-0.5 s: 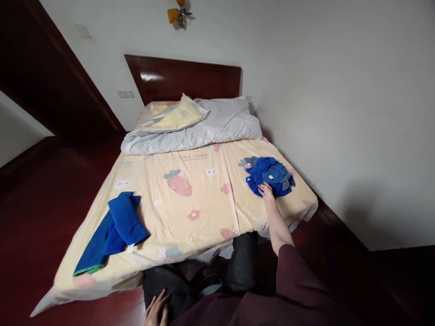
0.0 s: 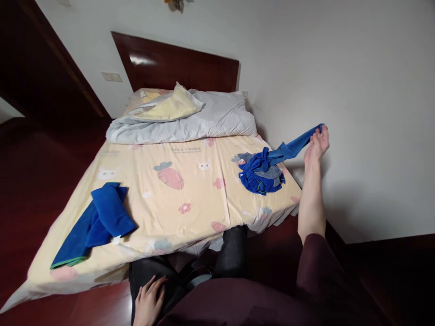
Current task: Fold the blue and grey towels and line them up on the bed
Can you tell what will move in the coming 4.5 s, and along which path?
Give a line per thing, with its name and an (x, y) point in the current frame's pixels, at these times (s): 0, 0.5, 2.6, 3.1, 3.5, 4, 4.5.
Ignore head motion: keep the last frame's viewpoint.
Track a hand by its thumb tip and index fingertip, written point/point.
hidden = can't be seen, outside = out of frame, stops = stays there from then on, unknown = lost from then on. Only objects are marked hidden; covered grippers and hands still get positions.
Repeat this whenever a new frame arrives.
long medium-blue towel: (294, 148) (306, 135) hidden hidden (159, 268) (170, 268) (197, 257)
crumpled dark blue towel: (255, 165) (255, 165) (248, 156) (254, 178) (252, 185) stops
left hand: (162, 287)/(168, 280) (185, 275)/(190, 271) unknown
right hand: (315, 136)/(320, 127) (343, 110)/(378, 87) (249, 159)/(247, 154) (242, 184)/(240, 178) (181, 283)/(181, 253) (194, 243)/(193, 252) (188, 260)/(192, 269)

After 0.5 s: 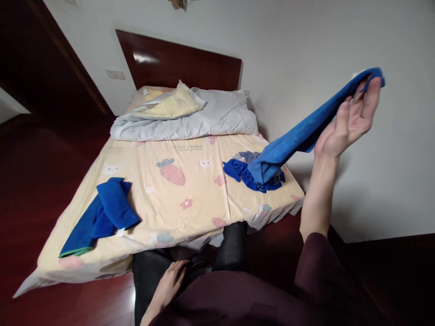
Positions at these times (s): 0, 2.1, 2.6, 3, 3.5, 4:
long medium-blue towel: (306, 132) hidden hidden (162, 259) (173, 258) (198, 248)
crumpled dark blue towel: (238, 169) (249, 155) (255, 175) (253, 182) stops
right hand: (340, 107)/(373, 85) (250, 157)/(248, 152) (243, 181)/(241, 175) (183, 273)/(183, 245) (196, 235)/(195, 243) (190, 249)/(194, 258)

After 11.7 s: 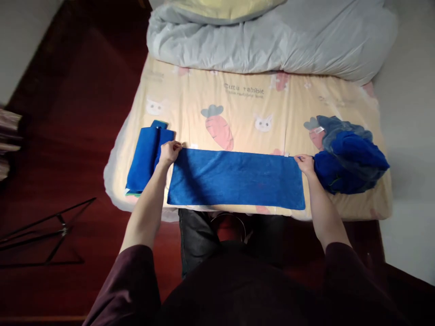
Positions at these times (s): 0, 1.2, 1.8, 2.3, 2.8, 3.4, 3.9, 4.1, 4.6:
left hand: (182, 149)/(182, 147) (198, 186)/(189, 175) (184, 207)/(171, 198) (233, 218)/(232, 214) (222, 203)/(222, 205) (243, 206)/(242, 210) (244, 204)/(242, 210) (245, 206)/(243, 212) (243, 208)/(242, 212)
right hand: (295, 158)/(295, 158) (278, 193)/(285, 183) (299, 209)/(305, 201) (270, 237)/(269, 231) (282, 211)/(283, 211) (276, 205)/(277, 209) (267, 190)/(268, 190) (251, 174)/(248, 173) (242, 158)/(239, 154)

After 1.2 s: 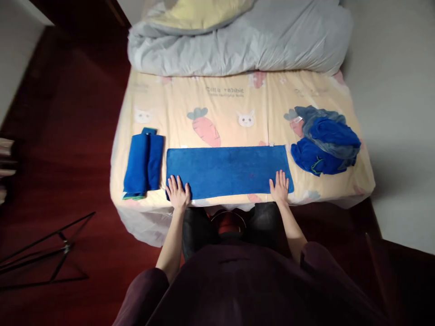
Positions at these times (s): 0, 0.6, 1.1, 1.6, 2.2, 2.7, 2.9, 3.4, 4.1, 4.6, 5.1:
left hand: (190, 182)/(180, 173) (178, 204)/(165, 198) (226, 208)/(225, 205) (215, 196)/(214, 198) (235, 196)/(235, 199) (235, 194)/(234, 200) (236, 195)/(235, 202) (234, 197)/(234, 201) (232, 196)/(232, 199) (229, 201)/(228, 201) (182, 191)/(187, 189)
right hand: (267, 180)/(273, 170) (288, 192)/(293, 184) (263, 220)/(262, 215) (271, 195)/(273, 195) (265, 191)/(267, 194) (255, 178)/(256, 177) (239, 164)/(236, 164) (229, 151)/(226, 148) (229, 146)/(227, 142) (231, 138)/(229, 136) (249, 118)/(258, 119)

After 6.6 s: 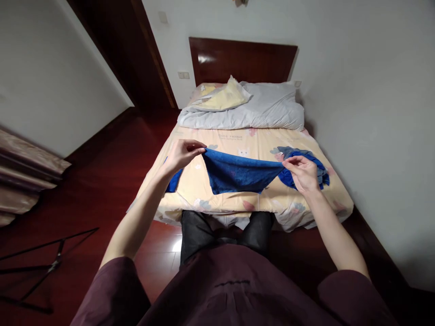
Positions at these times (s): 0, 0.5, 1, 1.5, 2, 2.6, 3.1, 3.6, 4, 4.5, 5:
long medium-blue towel: (240, 173) (232, 170) (227, 160) (228, 176) (230, 179) (231, 187) (231, 187) (231, 188) (231, 189) (231, 190) (229, 181)
left hand: (207, 152)/(203, 148) (213, 140)/(209, 141) (206, 170)/(206, 169) (209, 192)/(206, 190) (210, 195)/(207, 193) (212, 209)/(208, 208) (216, 186)/(212, 188) (214, 170)/(212, 171) (213, 167)/(212, 168) (215, 169)/(216, 167) (227, 170)/(227, 165)
right hand: (283, 163)/(290, 160) (260, 147)/(267, 147) (250, 175)/(255, 175) (244, 189)/(251, 190) (247, 198)/(253, 199) (250, 206)/(257, 206) (247, 187)/(254, 188) (243, 169)/(248, 168) (244, 167)/(246, 168) (244, 170)/(245, 169) (230, 172)/(230, 166)

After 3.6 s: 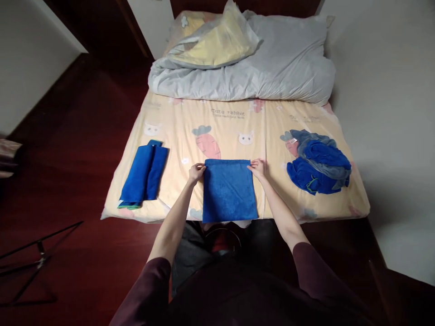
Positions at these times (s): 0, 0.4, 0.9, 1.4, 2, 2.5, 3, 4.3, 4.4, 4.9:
long medium-blue towel: (229, 189) (229, 189) (229, 190) (227, 181) (227, 181) (227, 181) (227, 181) (228, 181) (228, 180) (228, 185)
left hand: (207, 166)/(205, 166) (205, 161)/(205, 163) (208, 162)/(209, 160) (225, 167)/(225, 159) (227, 189)/(226, 179) (213, 200)/(209, 189) (202, 215)/(201, 204) (207, 204)/(206, 210) (209, 204)/(208, 209) (205, 207)/(207, 212)
right hand: (245, 165)/(252, 163) (247, 161)/(249, 161) (246, 164)/(247, 162) (228, 169)/(228, 160) (232, 187)/(232, 177) (247, 197)/(248, 187) (253, 210)/(253, 204) (248, 204)/(251, 210) (247, 204)/(250, 210) (251, 209)/(250, 214)

